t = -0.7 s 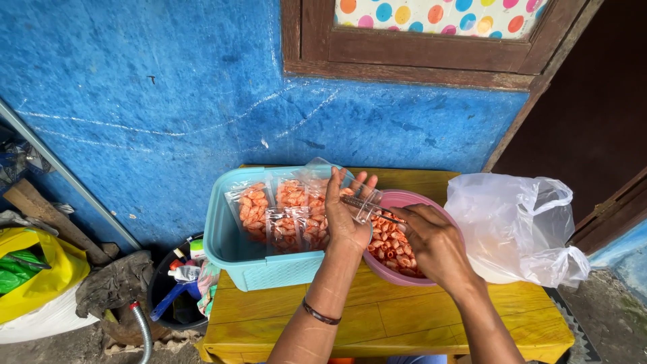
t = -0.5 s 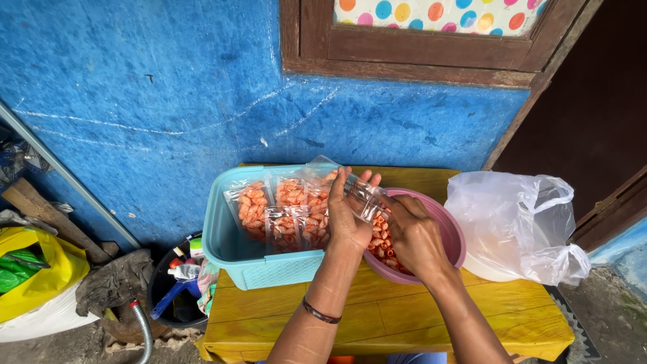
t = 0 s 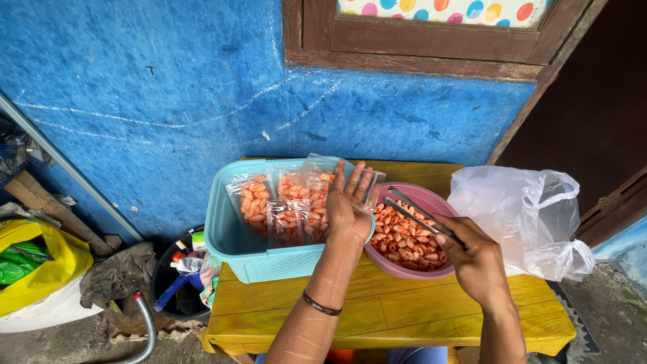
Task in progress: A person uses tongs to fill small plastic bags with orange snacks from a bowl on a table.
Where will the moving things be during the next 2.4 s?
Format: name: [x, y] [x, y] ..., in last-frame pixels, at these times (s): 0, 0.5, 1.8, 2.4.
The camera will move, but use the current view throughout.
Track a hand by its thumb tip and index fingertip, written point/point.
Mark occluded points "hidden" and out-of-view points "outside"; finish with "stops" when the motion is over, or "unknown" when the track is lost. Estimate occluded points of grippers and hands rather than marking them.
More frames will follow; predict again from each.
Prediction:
metal tongs: [421, 215] [423, 190] [460, 176] [459, 180]
small empty clear plastic bag: [345, 179] [356, 177] [403, 189] [404, 193]
left hand: [338, 173]/[343, 162] [347, 167]/[355, 159] [391, 185]/[372, 171] [389, 184]/[379, 176]
right hand: [440, 237]/[435, 213] [437, 217]/[430, 192] [443, 190]/[446, 197] [444, 198]/[450, 203]

